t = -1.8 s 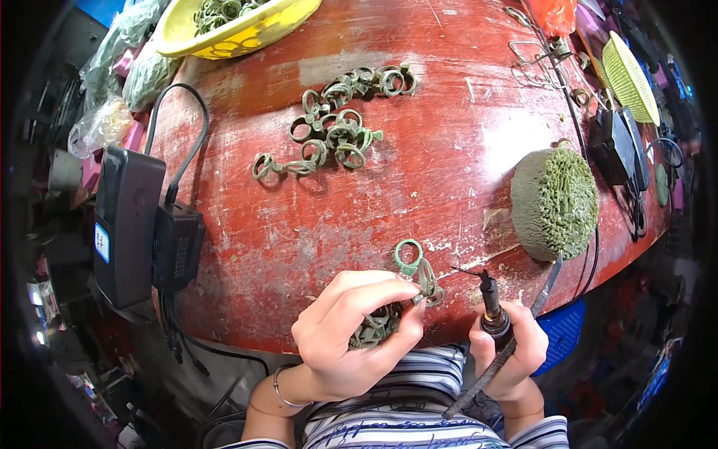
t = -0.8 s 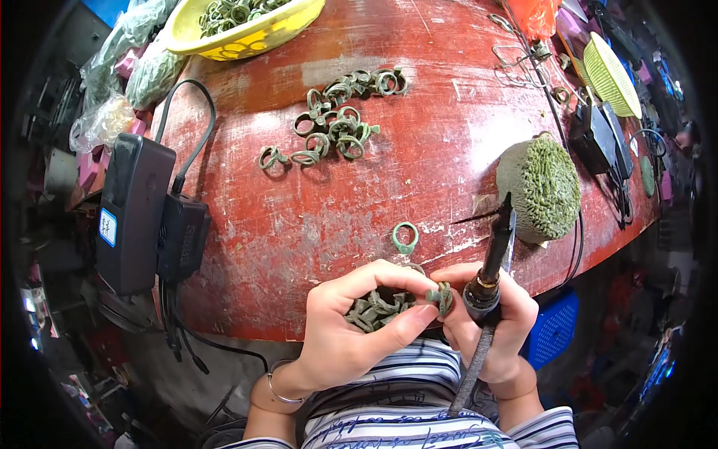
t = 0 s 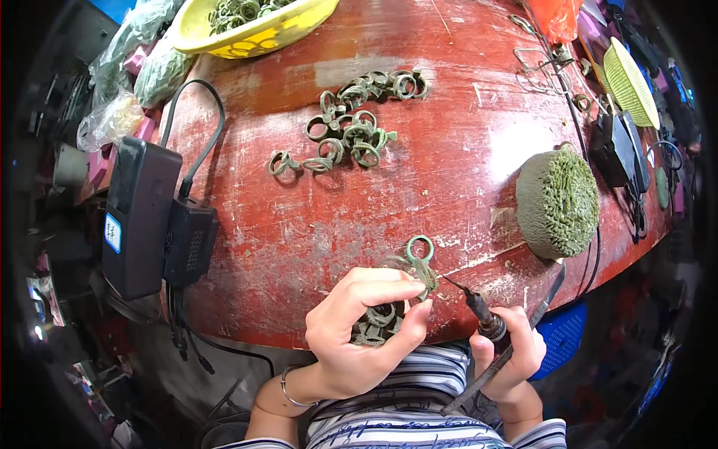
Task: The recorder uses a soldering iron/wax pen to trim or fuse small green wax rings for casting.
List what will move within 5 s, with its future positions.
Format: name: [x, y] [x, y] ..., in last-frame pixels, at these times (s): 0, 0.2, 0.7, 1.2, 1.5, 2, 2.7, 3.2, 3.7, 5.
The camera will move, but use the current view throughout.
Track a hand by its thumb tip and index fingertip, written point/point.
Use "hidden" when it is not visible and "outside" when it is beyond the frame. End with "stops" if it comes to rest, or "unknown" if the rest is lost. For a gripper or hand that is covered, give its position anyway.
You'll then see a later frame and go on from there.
black soldering iron: [485, 317] [480, 318] [474, 314] [453, 273] [437, 253] [500, 244] [510, 286] [516, 313] [511, 287] [522, 292]
thin metal craft knife: [549, 296] [547, 296] [545, 293] [519, 254] [496, 231] [496, 243] [495, 262] [536, 260] [535, 261] [491, 279]
handful of green wax rings: [378, 322] [377, 323] [378, 325] [336, 311] [329, 308] [374, 296] [378, 334] [379, 320] [379, 316] [385, 344]
olive wax ring: [424, 277] [422, 275] [421, 276] [355, 300] [340, 306] hidden hidden hidden hidden hidden
bright green wax ring: [420, 249] [420, 249] [420, 249] [420, 249] [422, 260] [438, 258] [445, 315] [451, 298] [468, 244] [448, 323]
left hand: [421, 306]/[413, 285] [422, 304]/[411, 282] [414, 306]/[409, 287] [317, 290]/[339, 279] [307, 282]/[335, 267] [424, 295]/[422, 277] [427, 330]/[429, 300] [431, 315]/[419, 302] [426, 305]/[420, 294] [443, 337]/[432, 306]
right hand: [456, 338]/[485, 313] [453, 339]/[485, 314] [450, 338]/[484, 312] [436, 297]/[452, 255] [430, 282]/[437, 258] [455, 286]/[453, 279] [445, 325]/[449, 315] [466, 326]/[476, 297] [477, 293]/[487, 256] [462, 333]/[453, 320]

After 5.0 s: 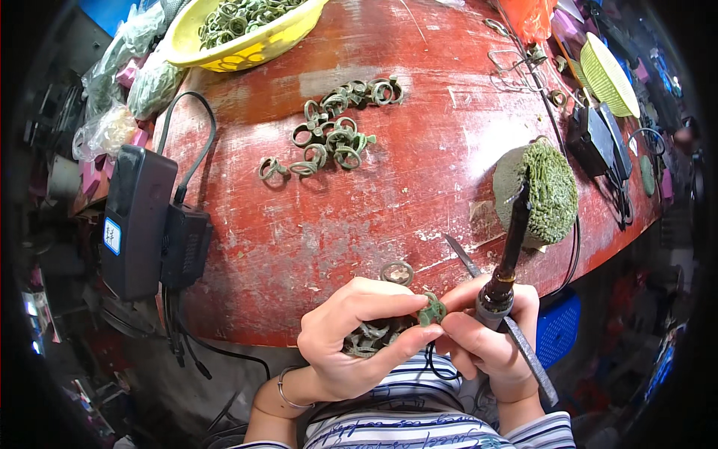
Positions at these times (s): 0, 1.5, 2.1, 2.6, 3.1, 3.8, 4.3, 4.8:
black soldering iron: [503, 278] [473, 319] [485, 310] [471, 311] [465, 311] [486, 299] [491, 293] [487, 290]
thin metal craft knife: [471, 267] [524, 288] [529, 284] [527, 282] [527, 281] [523, 276] [521, 270] [515, 270]
handful of green wax rings: [374, 335] [364, 317] [365, 325] [363, 320] [364, 321] [332, 305] [339, 284] hidden
bright green wax ring: [431, 310] [411, 282] [410, 272] [408, 268] [408, 270] [369, 258] [377, 239] hidden
left hand: [429, 326]/[416, 295] [416, 305]/[393, 282] [407, 303]/[399, 285] [407, 299]/[400, 276] [398, 301]/[397, 282] [372, 282]/[359, 259] [371, 263]/[369, 242] outside
right hand: [447, 320]/[437, 309] [446, 340]/[476, 314] [456, 336]/[477, 312] [444, 333]/[474, 308] [438, 332]/[471, 304] [457, 327]/[477, 302] [477, 321]/[478, 303] [480, 313]/[470, 302]

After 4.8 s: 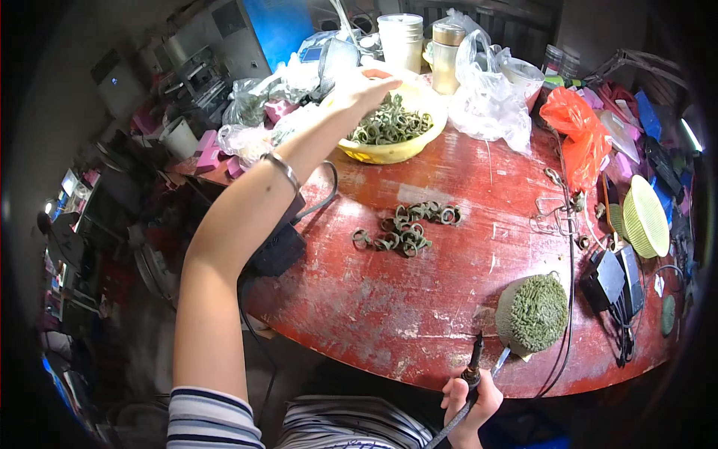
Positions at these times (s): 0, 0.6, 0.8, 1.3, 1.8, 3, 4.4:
black soldering iron: [472, 369] [474, 371] [472, 372] [478, 371] [486, 369] [488, 373] [462, 391]
thin metal craft knife: [499, 361] [501, 360] [500, 363] [504, 360] [517, 337] [514, 340] [510, 376]
cluster of green wax rings: [406, 229] [406, 229] [451, 227] [438, 290] [430, 292] stops
olive wax ring: hidden hidden hidden hidden [444, 330] [440, 341] [431, 336]
left hand: [404, 83]/[395, 79] [447, 241]/[433, 189] [465, 247]/[475, 215] [444, 303]/[463, 292] [445, 327]/[451, 320] [427, 351]/[433, 334] [419, 346]/[419, 330]
right hand: [459, 380]/[457, 379] [461, 380]/[461, 375] [459, 382]/[459, 377] [449, 383]/[461, 375] [438, 370]/[458, 354] [439, 375]/[464, 350] [432, 398]/[463, 389]

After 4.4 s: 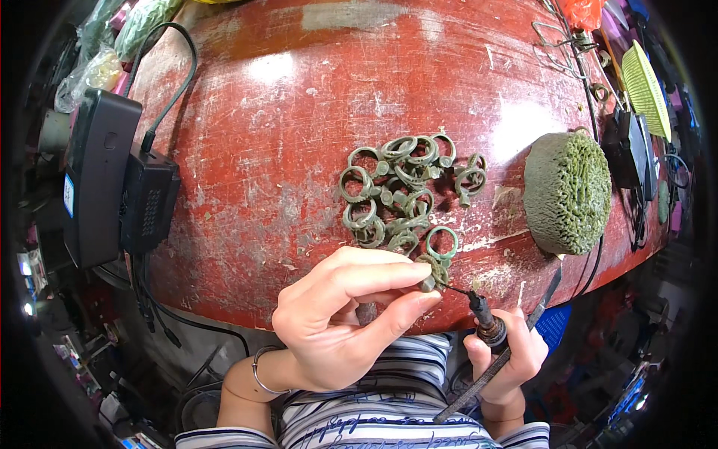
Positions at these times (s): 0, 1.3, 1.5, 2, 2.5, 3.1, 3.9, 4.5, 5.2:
black soldering iron: [486, 320] [482, 313] [487, 314] [503, 310] [473, 311] [510, 316] [487, 324] [489, 320] [508, 318]
thin metal craft knife: [547, 294] [549, 295] [550, 295] [551, 289] [541, 270] [548, 265] [544, 301] [548, 297] [557, 297]
olive wax ring: [432, 274] [435, 261] [436, 261] hidden hidden [388, 324] [372, 315] [372, 314] hidden
bright green wax ring: [443, 244] [443, 244] [443, 244] [443, 244] [452, 275] [462, 316] [452, 287] [450, 286] [442, 276]
left hand: [415, 295]/[407, 269] [411, 294]/[427, 280] [410, 297]/[425, 282] [453, 297]/[461, 269] [430, 306]/[450, 279] [455, 331]/[457, 284] [441, 304]/[435, 278] [437, 297]/[434, 272] [431, 297]/[435, 276]
right hand: [447, 338]/[485, 317] [444, 334]/[484, 306] [445, 336]/[483, 305] [458, 330]/[486, 300] [452, 316]/[479, 261] [453, 332]/[473, 297] [455, 344]/[491, 321] [456, 343]/[492, 321] [470, 339]/[496, 312]

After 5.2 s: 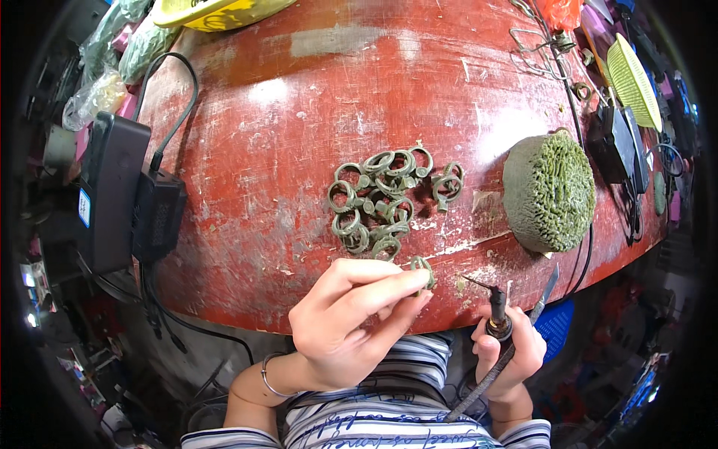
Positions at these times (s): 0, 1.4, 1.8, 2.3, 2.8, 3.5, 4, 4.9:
black soldering iron: [498, 317] [490, 306] [406, 277] [425, 278] [462, 307] [462, 317] [462, 316] [467, 313]
thin metal craft knife: [545, 294] [534, 287] [463, 246] [467, 243] [509, 266] [527, 289] stops
bright green wax ring: [423, 275] [323, 291] [310, 301] [327, 309] [332, 306] [329, 303] [327, 304] hidden
olive wax ring: [386, 248] [386, 248] [390, 260] [394, 273] [400, 286] [394, 273] [393, 274] [389, 262]
left hand: [418, 297]/[417, 276] [348, 289]/[354, 269] [345, 277]/[346, 268] [371, 285]/[366, 263] [394, 303]/[385, 272] [388, 293]/[375, 262] [390, 297]/[374, 262] [384, 300]/[396, 273]
right hand: [461, 338]/[486, 312] [461, 332]/[480, 310] [385, 302]/[401, 252] [394, 301]/[408, 278] [414, 319]/[433, 284] [431, 338]/[468, 313] [431, 337]/[469, 313] [435, 333]/[470, 311]

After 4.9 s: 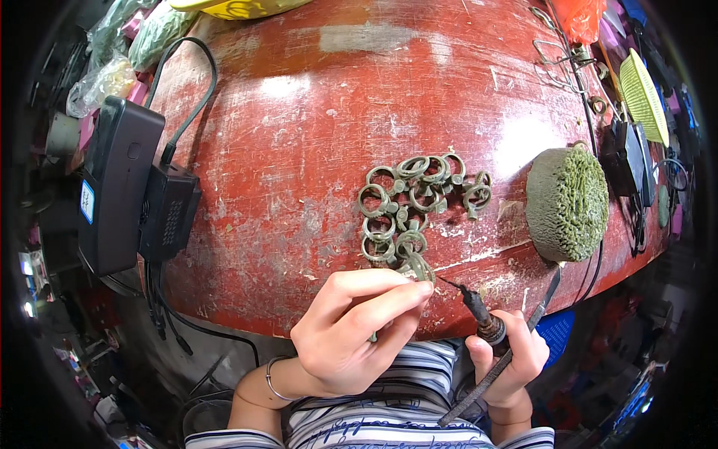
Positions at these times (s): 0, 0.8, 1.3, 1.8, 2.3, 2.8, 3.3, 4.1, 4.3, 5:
black soldering iron: [485, 319] [501, 314] [515, 316] [513, 331] [497, 323] [492, 324] [492, 323] [488, 323] [488, 324] [505, 325]
thin metal craft knife: [547, 295] [546, 291] [546, 258] [547, 273] [555, 303] [553, 298] stops
bright green wax ring: hidden [367, 306] [379, 324] [392, 341] [384, 320] stops
olive wax ring: hidden [426, 267] [463, 307] [463, 310] [446, 285] [444, 283] [444, 282] [441, 281] stops
left hand: [408, 306]/[428, 280] [423, 291]/[420, 263] [444, 328]/[456, 321] [449, 331]/[452, 293] [425, 301]/[424, 273] [425, 300]/[424, 272] [425, 302]/[422, 272] [425, 303]/[422, 271] [428, 307]/[421, 272] [421, 301]/[419, 269]
right hand: [453, 339]/[487, 317] [469, 335]/[491, 314] [450, 337]/[478, 299] [450, 340]/[476, 309] [463, 344]/[494, 315] [465, 342]/[498, 321] [466, 341]/[498, 319] [459, 343]/[494, 319] [460, 344]/[494, 320] [468, 346]/[496, 322]

